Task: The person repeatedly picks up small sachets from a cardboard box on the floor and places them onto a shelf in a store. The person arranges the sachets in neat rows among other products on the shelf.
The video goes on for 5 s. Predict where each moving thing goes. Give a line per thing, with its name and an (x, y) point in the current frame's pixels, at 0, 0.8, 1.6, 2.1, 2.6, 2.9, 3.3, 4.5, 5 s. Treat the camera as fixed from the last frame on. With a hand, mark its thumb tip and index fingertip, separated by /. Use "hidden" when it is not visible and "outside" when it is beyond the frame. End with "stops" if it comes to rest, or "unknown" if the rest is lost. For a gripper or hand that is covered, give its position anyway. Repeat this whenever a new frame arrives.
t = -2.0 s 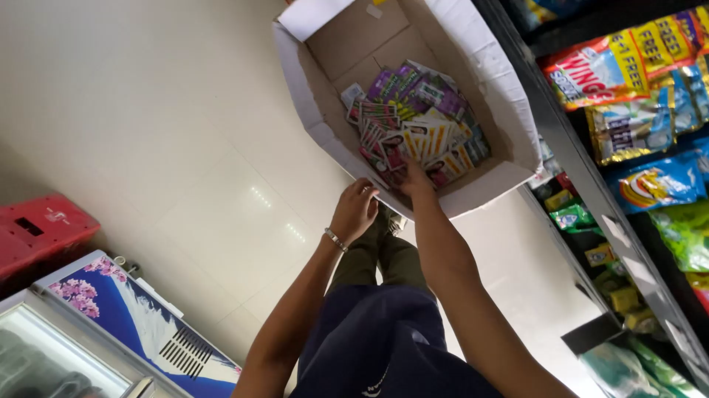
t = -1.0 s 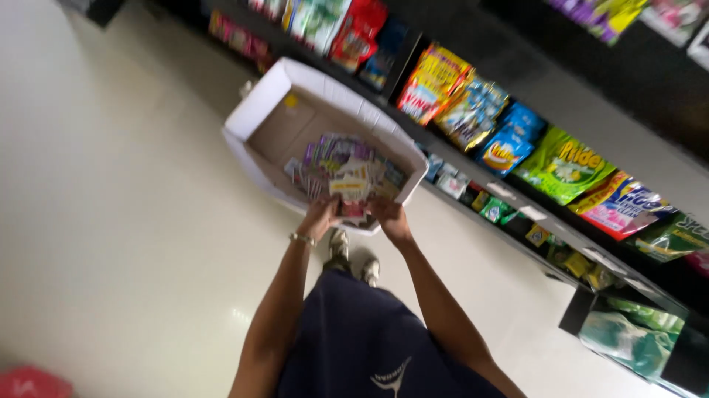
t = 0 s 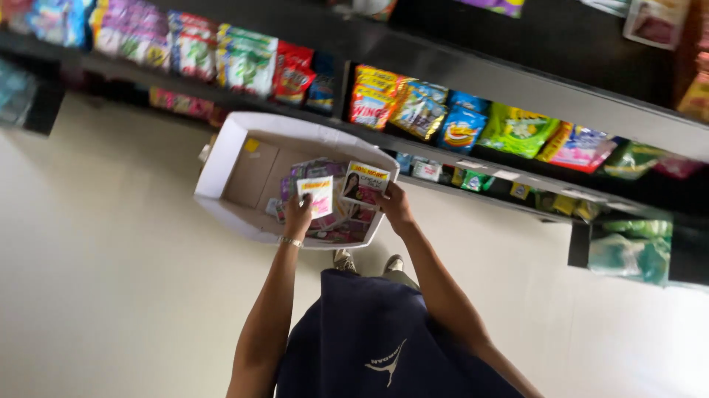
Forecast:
white and pink Cream Silk sachet: (364, 185) (445, 173) (604, 99) outside outside (621, 30) (638, 29) (630, 32) hidden
white and pink Cream Silk sachet: (316, 197) (400, 154) (581, 101) outside outside (568, 20) (600, 47) (610, 43) (657, 25)
left hand: (311, 194)/(308, 197) (381, 154)/(383, 159) unknown
right hand: (374, 194)/(374, 185) (456, 182)/(458, 171) unknown

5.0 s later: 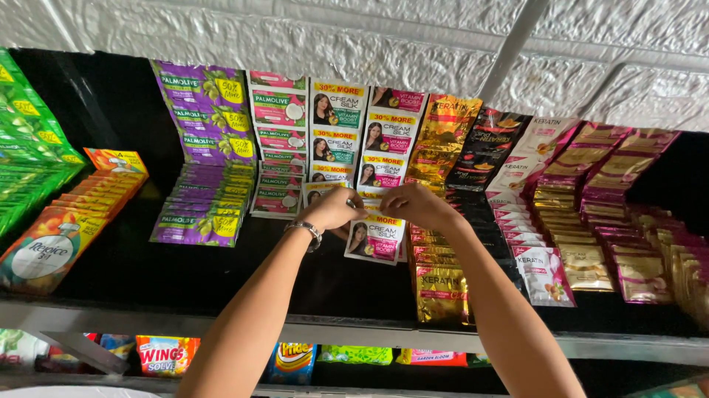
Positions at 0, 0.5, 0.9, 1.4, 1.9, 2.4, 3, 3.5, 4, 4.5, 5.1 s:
white and pink Cream Silk sachet: (374, 239) (381, 248) (383, 249) (383, 245) (398, 231) stops
white and pink Cream Silk sachet: hidden hidden hidden hidden hidden hidden hidden outside outside outside (412, 191)
left hand: (367, 215)/(361, 212) (366, 231)/(358, 227) (367, 236)/(357, 222) (369, 241)/(356, 236) (368, 231)/(356, 228) outside outside outside outside outside (396, 187)/(387, 193)
right hand: (385, 215)/(382, 210) (383, 233)/(385, 222) (383, 248)/(395, 233) (387, 260)/(393, 240) (386, 238)/(395, 229) outside outside outside outside outside/(392, 359) (440, 180)/(439, 163)

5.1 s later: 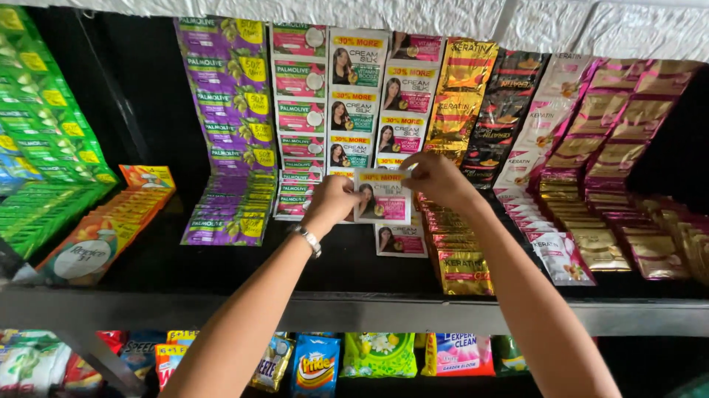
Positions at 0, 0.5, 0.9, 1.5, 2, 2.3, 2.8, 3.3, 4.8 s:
white and pink Cream Silk sachet: (383, 198) (395, 238) (396, 243) (397, 245) (388, 244) (388, 244) hidden hidden hidden
white and pink Cream Silk sachet: hidden hidden hidden hidden hidden hidden hidden outside (402, 248)
left hand: (368, 194)/(361, 200) (383, 234)/(373, 236) (385, 241)/(379, 241) (385, 246)/(372, 248) (367, 239)/(363, 221) (215, 342)/(222, 328) outside outside (377, 247)/(370, 245)
right hand: (405, 186)/(404, 172) (411, 226)/(410, 209) (407, 256)/(410, 238) (401, 260)/(411, 244) (399, 218)/(401, 219) (266, 328)/(265, 323) outside outside (428, 245)/(433, 223)

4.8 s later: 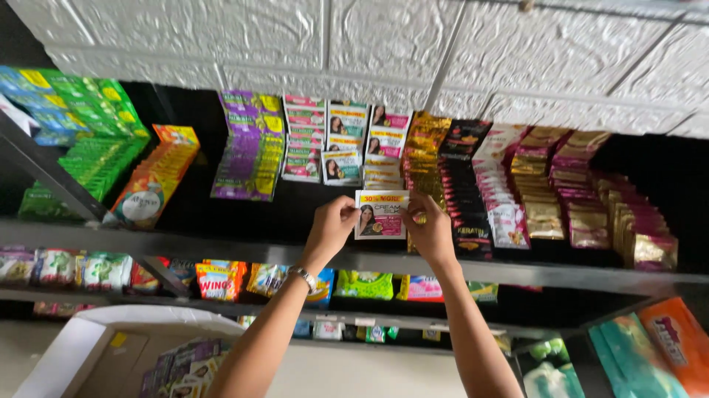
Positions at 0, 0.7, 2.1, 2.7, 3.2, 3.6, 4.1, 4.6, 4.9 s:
white and pink Cream Silk sachet: (381, 214) (380, 214) (393, 195) (393, 195) (393, 195) (393, 195) (393, 195) (393, 195) hidden
white and pink Cream Silk sachet: hidden hidden hidden hidden hidden (222, 369) (296, 320) (392, 228) (399, 190)
left hand: (359, 212)/(354, 209) (369, 204)/(361, 204) (231, 300)/(235, 290) outside outside (198, 387)/(190, 364) (290, 316)/(283, 318) (379, 231)/(370, 221) (388, 190)/(377, 170)
right hand: (403, 214)/(410, 195) (383, 221)/(383, 207) (279, 311)/(262, 301) (238, 375)/(241, 372) (236, 375)/(245, 377) (225, 383)/(226, 366) (312, 323)/(309, 305) (407, 246)/(415, 218) (416, 202)/(420, 175)

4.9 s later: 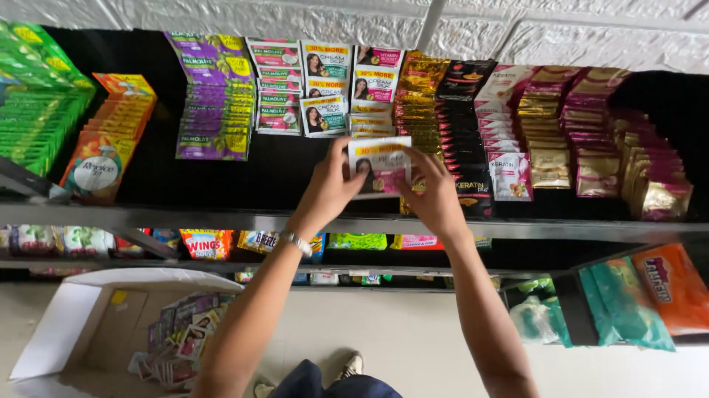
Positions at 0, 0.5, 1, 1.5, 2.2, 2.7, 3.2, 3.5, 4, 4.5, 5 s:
white and pink Cream Silk sachet: hidden hidden hidden hidden hidden hidden hidden hidden (201, 321) (300, 254) (378, 142)
left hand: (366, 167)/(352, 141) (361, 156)/(352, 131) (365, 166)/(355, 137) (365, 163)/(356, 139) (359, 161)/(350, 128) (207, 282)/(208, 273) (202, 367)/(199, 358) (194, 373)/(192, 360) (195, 335)/(191, 308) (286, 248)/(284, 239) (367, 144)/(353, 113)
right hand: (401, 181)/(406, 147) (395, 152)/(393, 133) (381, 183)/(380, 159) (380, 185)/(375, 158) (381, 161)/(380, 153) (239, 281)/(233, 273) (243, 317)/(246, 314) (237, 320)/(241, 313) (212, 343)/(213, 336) (311, 268)/(320, 239) (390, 152)/(389, 118)

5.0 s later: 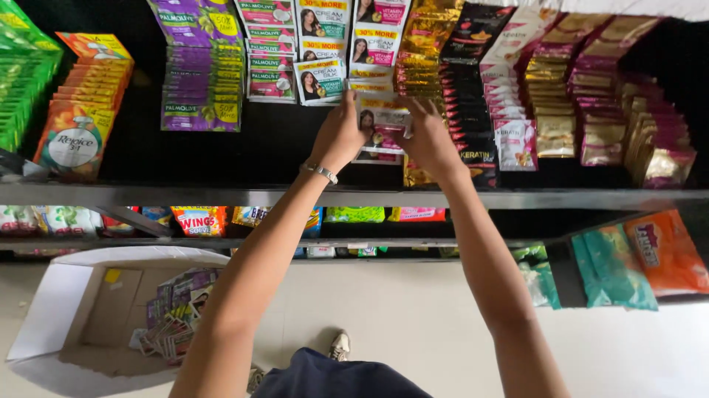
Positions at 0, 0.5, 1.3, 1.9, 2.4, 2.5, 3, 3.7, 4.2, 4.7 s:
white and pink Cream Silk sachet: (382, 125) (366, 145) (367, 146) (371, 138) (371, 138) (371, 138) (371, 138) (371, 138) (371, 138) hidden
white and pink Cream Silk sachet: hidden hidden hidden hidden (236, 279) (236, 279) (233, 280) (219, 297) (336, 197) (382, 126)
left hand: (368, 127)/(352, 92) (360, 147)/(344, 123) (365, 152)/(347, 119) (186, 289)/(177, 275) (233, 338)/(224, 325) (232, 337)/(225, 328) (226, 336)/(207, 319) (218, 292)/(210, 275) (324, 202)/(307, 153) (365, 118)/(363, 88)
right hand: (396, 137)/(395, 98) (376, 151)/(374, 122) (369, 154)/(373, 131) (227, 269)/(217, 259) (251, 300)/(254, 289) (251, 289)/(256, 276) (241, 282)/(245, 276) (237, 306)/(246, 270) (353, 207)/(356, 169) (392, 130)/(393, 102)

